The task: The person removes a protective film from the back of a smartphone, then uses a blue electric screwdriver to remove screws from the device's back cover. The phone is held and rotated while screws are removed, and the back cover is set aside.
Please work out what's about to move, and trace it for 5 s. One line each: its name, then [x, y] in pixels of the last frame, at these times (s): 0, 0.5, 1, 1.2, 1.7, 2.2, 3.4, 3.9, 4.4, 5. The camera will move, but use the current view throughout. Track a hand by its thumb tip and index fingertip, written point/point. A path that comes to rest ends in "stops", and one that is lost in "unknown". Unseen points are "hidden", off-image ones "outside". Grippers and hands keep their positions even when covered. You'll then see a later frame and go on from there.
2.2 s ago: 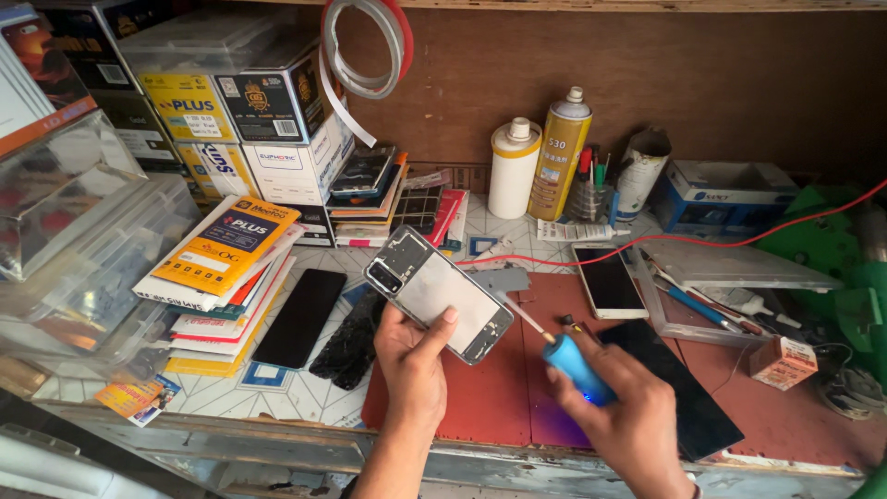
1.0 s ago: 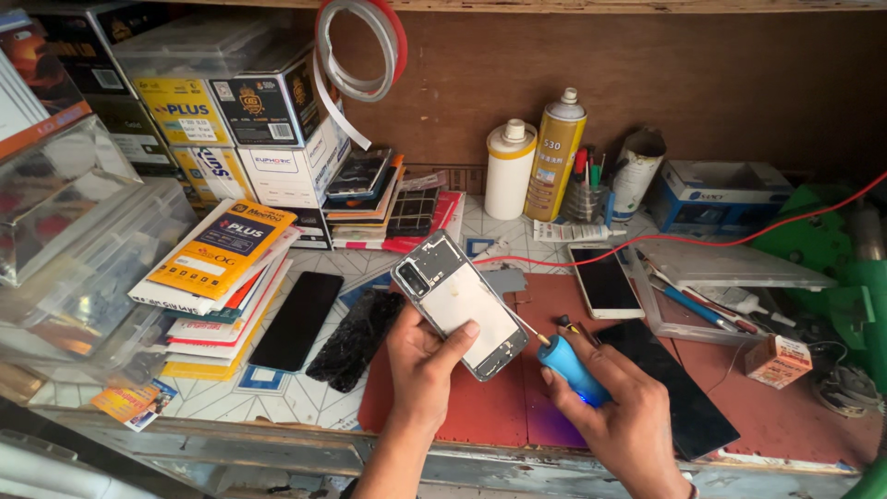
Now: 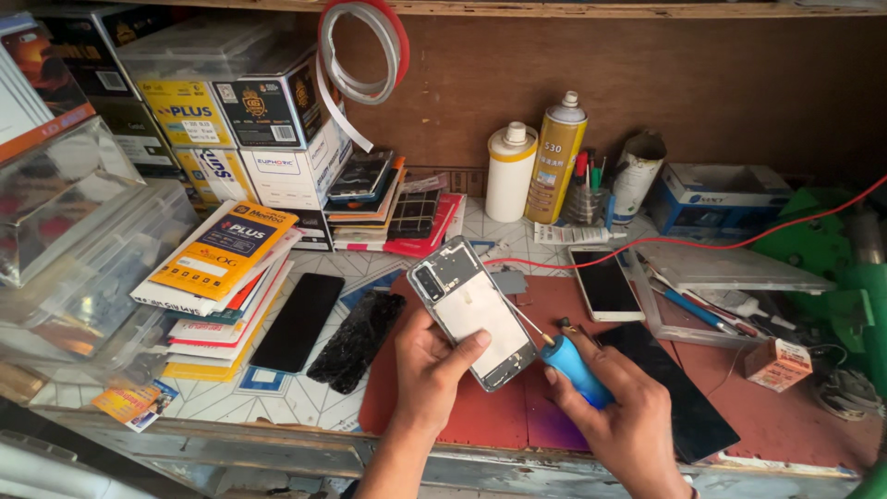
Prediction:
opened smartphone body with silver panel: [471, 312] [479, 319] [485, 328] [489, 334] stops
blue electric screwdriver: [575, 370] [577, 368] [578, 366] [580, 365] [583, 364] [583, 363] [585, 367] [581, 367] [581, 366] [611, 350]
left hand: [484, 335]/[471, 303] [489, 340]/[479, 308] [493, 348]/[487, 310] [494, 354]/[490, 314] [491, 356]/[491, 317] [489, 361]/[493, 322] [485, 360]/[485, 329] [490, 360]/[490, 329] stops
right hand: [552, 375]/[571, 331] [553, 373]/[572, 326] [553, 370]/[575, 326] [558, 366]/[578, 326] [561, 365]/[583, 324] [564, 362]/[586, 322] [565, 367]/[585, 325] [562, 369]/[582, 329] [564, 367]/[583, 324] [590, 350]/[607, 318]

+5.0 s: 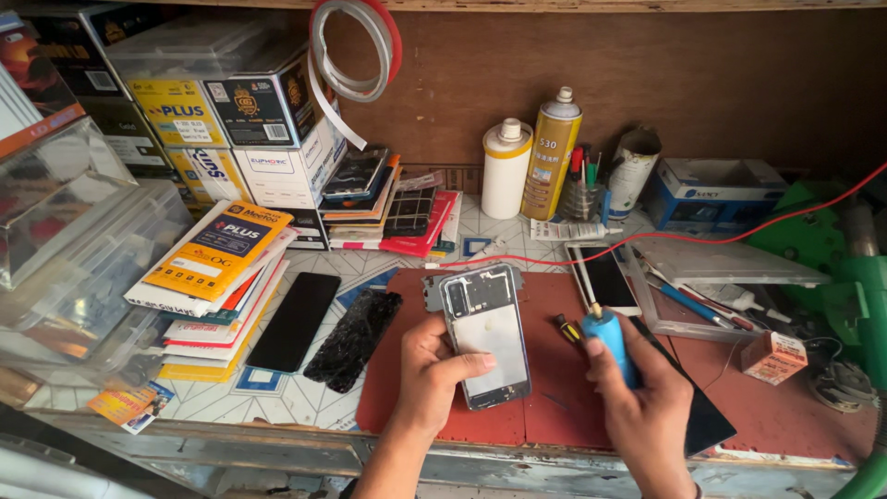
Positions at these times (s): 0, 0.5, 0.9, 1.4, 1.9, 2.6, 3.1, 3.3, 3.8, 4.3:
opened smartphone body with silver panel: [485, 335] [481, 324] [487, 325] [493, 327] [492, 349] [494, 361] stops
blue electric screwdriver: [607, 345] [578, 359] [575, 361] [574, 361] [571, 353] [573, 350] [569, 356] stops
left hand: [488, 359]/[486, 332] [488, 338]/[484, 311] [495, 344]/[491, 317] [504, 347]/[499, 322] [499, 336]/[463, 285] [487, 289]/[507, 264] [481, 301]/[487, 272] [480, 297]/[485, 266] [472, 308]/[492, 279] [479, 301]/[484, 272]
right hand: [586, 346]/[603, 313] [563, 361]/[578, 326] [559, 364]/[574, 326] [560, 364]/[577, 328] [555, 358]/[570, 323] [556, 355]/[570, 325] [550, 365]/[569, 329] stops

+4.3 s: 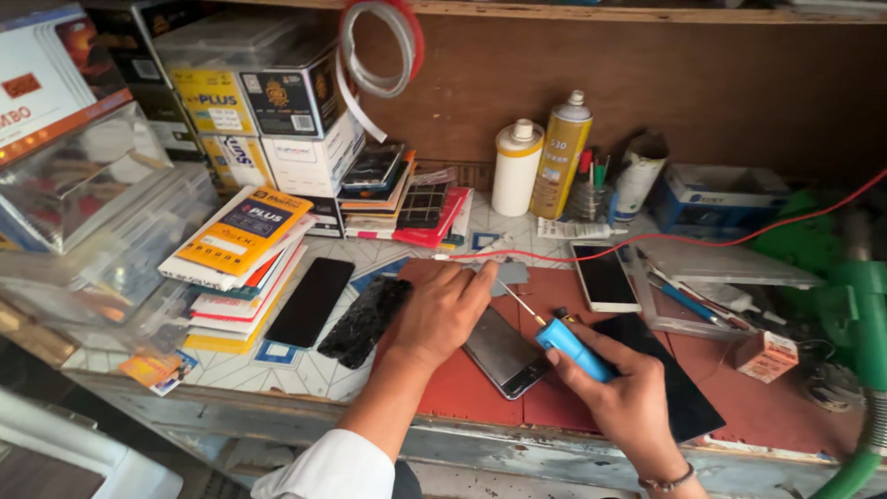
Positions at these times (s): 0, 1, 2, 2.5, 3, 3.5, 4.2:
opened smartphone body with silver panel: [498, 348] [498, 348] [498, 348] [503, 348] [489, 315] [493, 314] [503, 309]
left hand: [485, 291]/[492, 264] [483, 296]/[493, 269] [503, 306]/[452, 292] [513, 328]/[437, 276] [493, 284]/[485, 255] [499, 302]/[486, 265] [506, 295]/[507, 263]

